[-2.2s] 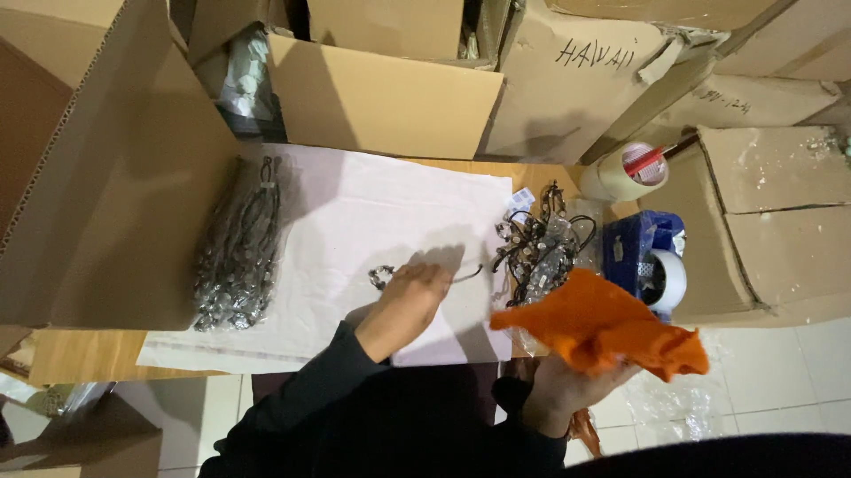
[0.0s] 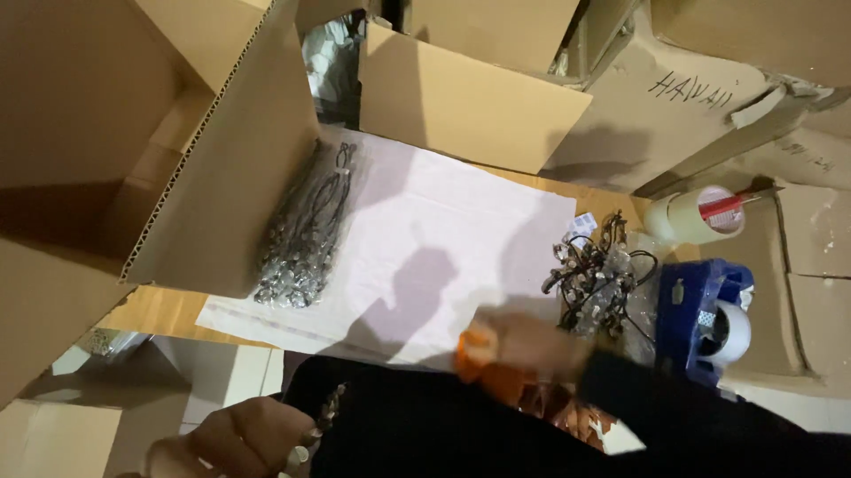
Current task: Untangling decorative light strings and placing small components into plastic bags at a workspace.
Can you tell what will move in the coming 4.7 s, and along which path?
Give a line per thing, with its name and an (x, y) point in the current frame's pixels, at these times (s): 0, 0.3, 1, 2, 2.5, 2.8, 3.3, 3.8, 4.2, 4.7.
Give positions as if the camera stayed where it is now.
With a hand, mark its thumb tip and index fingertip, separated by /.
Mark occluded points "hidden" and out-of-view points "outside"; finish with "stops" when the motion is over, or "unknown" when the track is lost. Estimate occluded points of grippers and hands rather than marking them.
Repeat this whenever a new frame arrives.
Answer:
orange cloth: (487, 364) (562, 203) (562, 211) (517, 200) (462, 218) (460, 216) (455, 223) (449, 226) (452, 229) (451, 233)
black cord bracelet with metal beads: hidden (326, 430) (442, 322) (467, 282) (454, 270) (452, 260) (451, 268) stops
right hand: (461, 346)/(474, 352) (578, 144)/(569, 135) (614, 203)/(576, 180) (555, 185)/(567, 158) (466, 218)/(475, 197) (468, 210)/(478, 199) (473, 209)/(474, 192) (468, 209)/(461, 213) (458, 211)/(457, 214) (461, 212)/(456, 216)

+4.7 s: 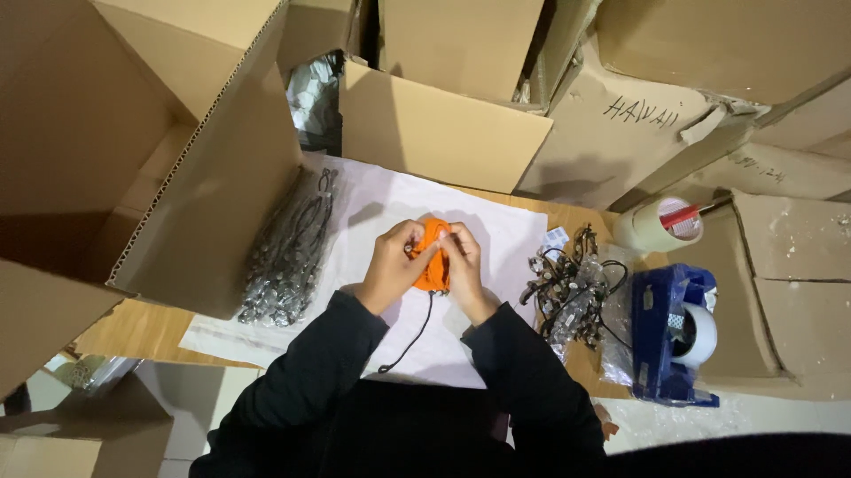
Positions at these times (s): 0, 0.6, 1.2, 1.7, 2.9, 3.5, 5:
orange cloth: (431, 252) (464, 237) (443, 242) (441, 243) (451, 234) (434, 245) (433, 242)
left hand: (438, 244)/(418, 244) (419, 229)/(424, 224) (430, 236)/(430, 215) (434, 236)/(435, 231) (434, 238)/(441, 238) (434, 241)/(421, 257) (425, 237)/(425, 251)
right hand: (439, 232)/(435, 236) (511, 217)/(502, 224) (444, 228)/(451, 219) (445, 229)/(446, 229) (469, 210)/(481, 199) (436, 232)/(434, 235) (424, 239)/(427, 223)

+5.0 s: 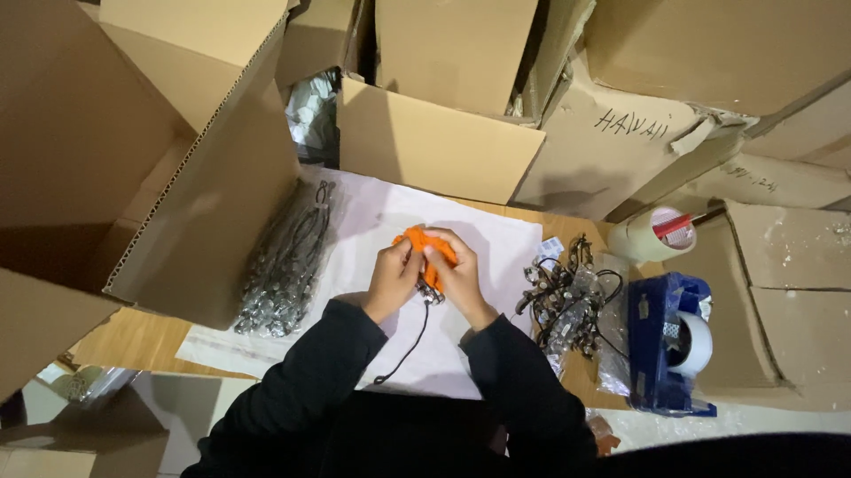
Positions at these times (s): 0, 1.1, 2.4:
left hand: (420, 246)/(420, 260) (428, 249)/(438, 257) (432, 249)/(432, 266)
right hand: (419, 248)/(422, 232) (467, 231)/(463, 221) (437, 243)/(445, 236)

